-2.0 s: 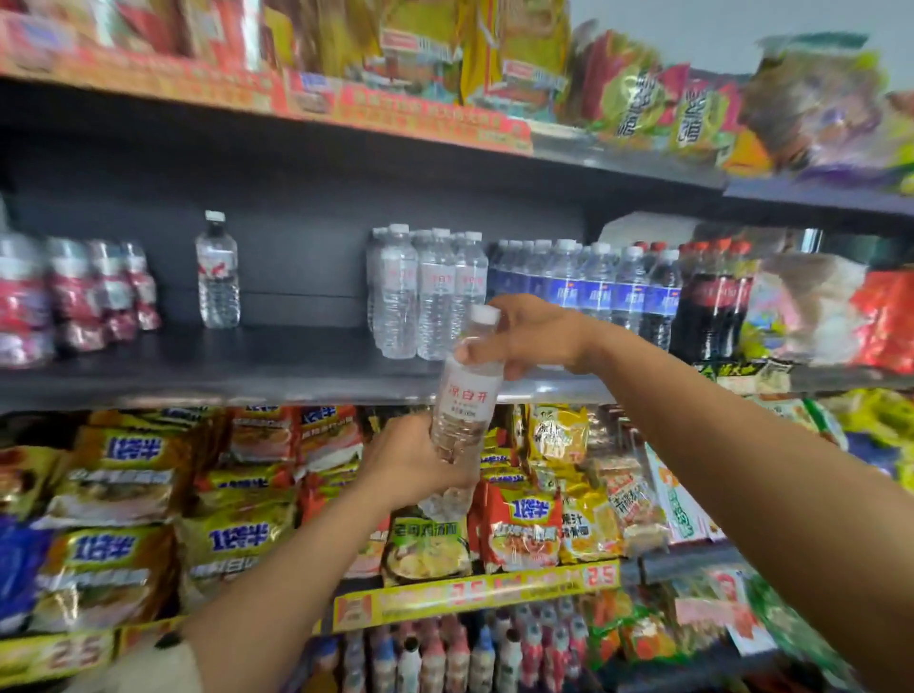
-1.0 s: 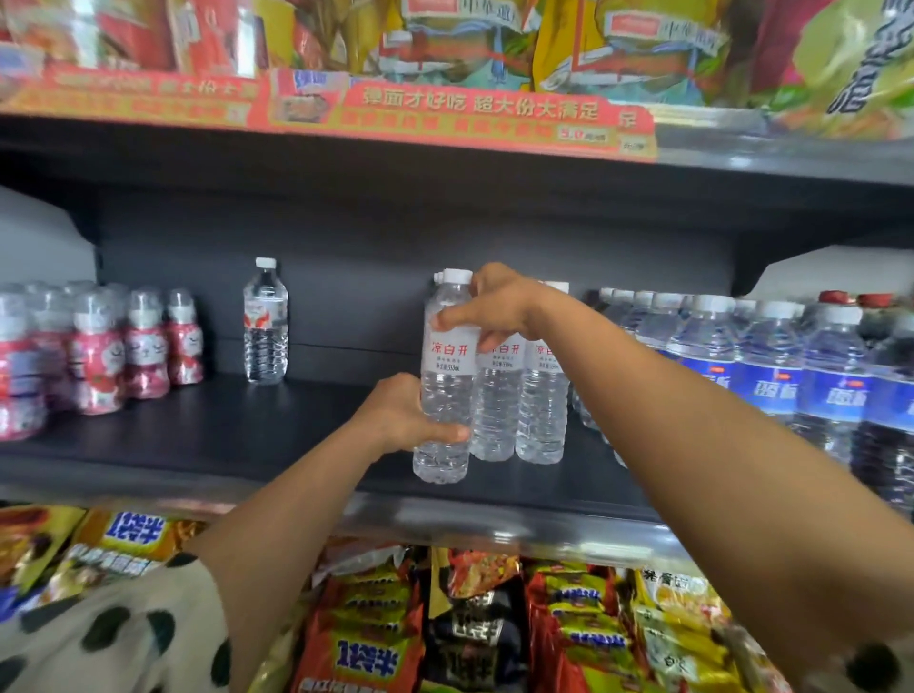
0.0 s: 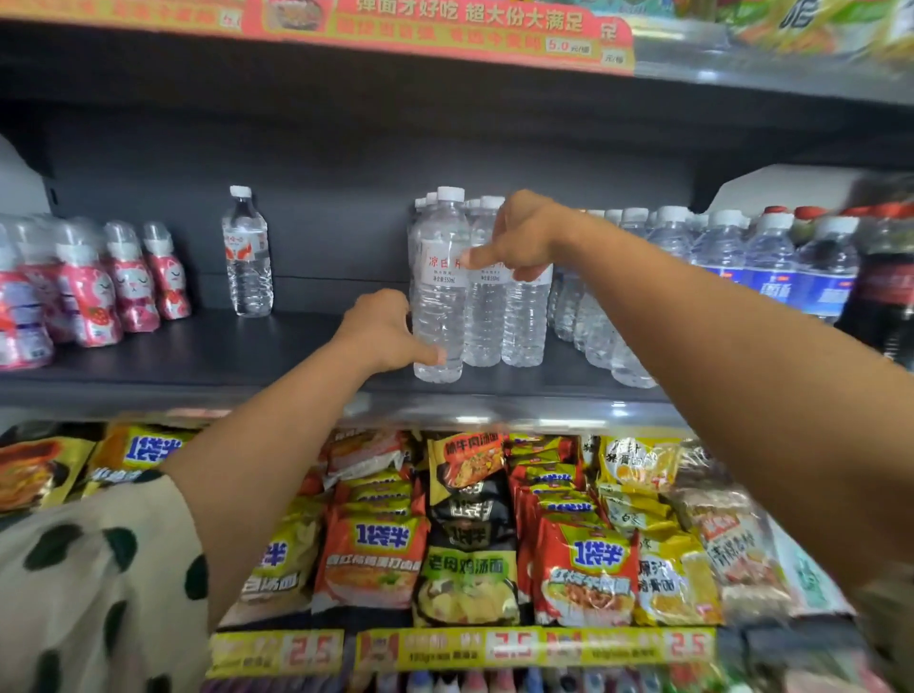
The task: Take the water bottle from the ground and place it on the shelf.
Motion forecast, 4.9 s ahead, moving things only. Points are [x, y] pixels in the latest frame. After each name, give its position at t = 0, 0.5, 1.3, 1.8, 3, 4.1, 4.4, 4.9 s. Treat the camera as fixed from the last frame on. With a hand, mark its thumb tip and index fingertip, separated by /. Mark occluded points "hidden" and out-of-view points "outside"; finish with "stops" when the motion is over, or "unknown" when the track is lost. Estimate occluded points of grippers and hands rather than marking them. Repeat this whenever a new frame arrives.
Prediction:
clear water bottle with white label: hidden hidden outside hidden outside [529, 278] [512, 290] [506, 294]
left hand: [448, 357]/[414, 325] [479, 682]/[461, 614] outside outside outside [542, 324]/[505, 322] [523, 322]/[496, 318] [514, 331]/[490, 331]
right hand: [456, 262]/[492, 246] [540, 610]/[536, 536] outside outside outside/[524, 683] [513, 229]/[533, 235] [495, 248]/[525, 245] [491, 255]/[514, 255]

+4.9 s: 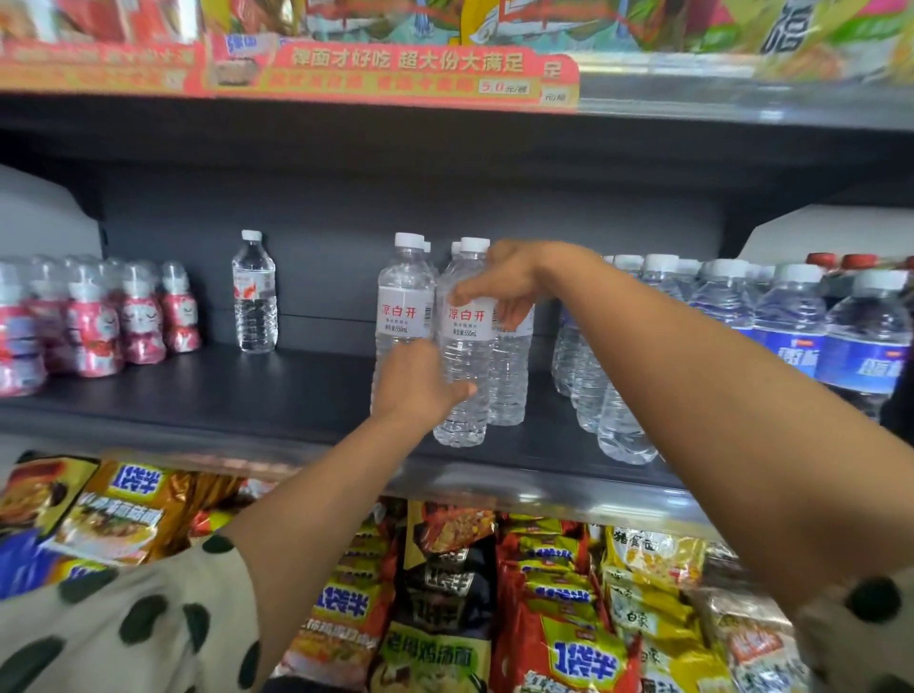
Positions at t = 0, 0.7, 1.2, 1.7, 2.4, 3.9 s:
left hand: [472, 385]/[436, 386] [464, 402]/[434, 402] [442, 428]/[415, 419] outside outside outside
right hand: [448, 303]/[479, 303] [442, 302]/[478, 303] [443, 304]/[499, 296] outside/[536, 641] outside outside

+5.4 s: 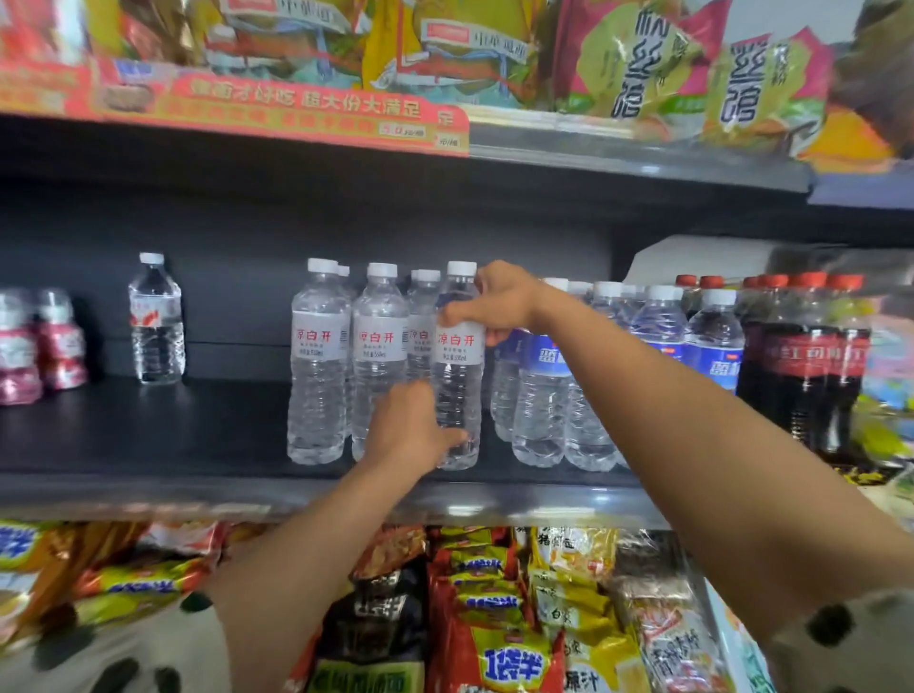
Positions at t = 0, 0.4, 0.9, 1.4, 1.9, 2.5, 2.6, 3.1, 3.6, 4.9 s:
clear water bottle with white label: [458, 366] [447, 370] [436, 371] [414, 371] [405, 369] [383, 391] stops
left hand: [469, 431]/[435, 421] [447, 421]/[424, 409] [369, 423]/[345, 425] [326, 429]/[304, 395] [333, 428]/[312, 389] [300, 443]/[294, 403] [301, 457]/[296, 417] [354, 692]/[360, 630] outside outside
right hand: [444, 322]/[470, 327] [433, 323]/[450, 315] [428, 328]/[451, 327] [421, 340]/[440, 320] [424, 340]/[434, 341] [442, 374]/[465, 310] [442, 401]/[462, 341] [410, 686]/[430, 590] outside outside

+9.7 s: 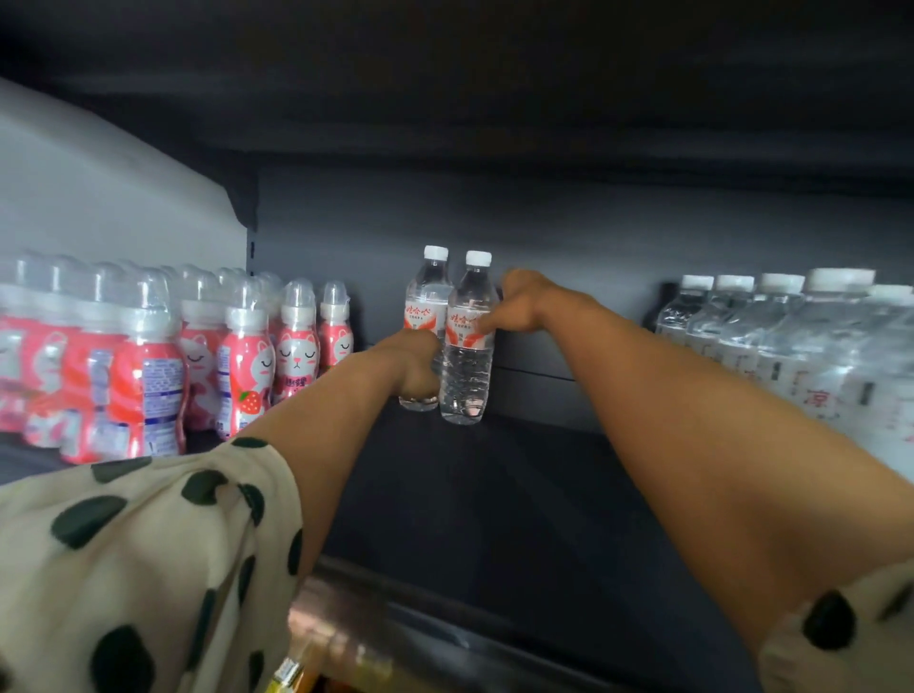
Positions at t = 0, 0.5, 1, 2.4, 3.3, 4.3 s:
left hand: [444, 383]/[442, 373] [446, 467]/[442, 408] unknown
right hand: [473, 331]/[484, 306] [527, 492]/[536, 371] unknown

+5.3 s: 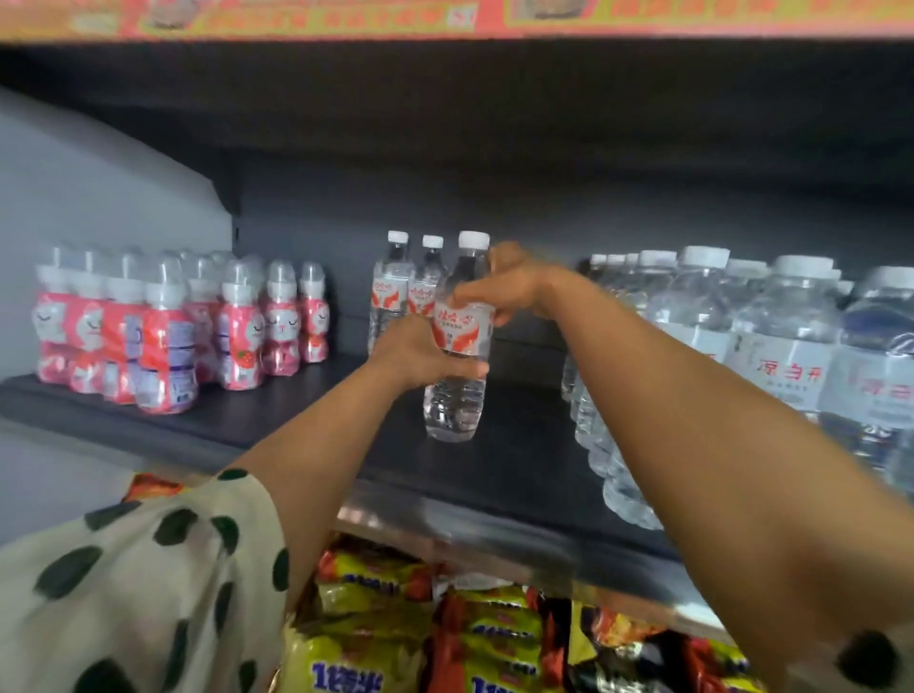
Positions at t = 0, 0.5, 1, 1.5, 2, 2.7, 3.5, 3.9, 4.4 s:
clear water bottle with red-patterned label: [461, 339] [463, 330] [464, 322] [462, 313] [463, 313] [462, 315] [462, 315] [462, 315] hidden
left hand: [491, 371]/[471, 340] [418, 371]/[415, 347] [429, 354]/[416, 328] [414, 338]/[407, 321] [411, 338]/[408, 317] [401, 357]/[404, 335] [426, 591]/[431, 535] outside outside
right hand: [454, 301]/[467, 290] [452, 320]/[463, 315] [457, 329]/[462, 316] [454, 323]/[459, 305] [453, 321]/[460, 307] [465, 335]/[477, 314] [557, 615]/[578, 515] outside outside

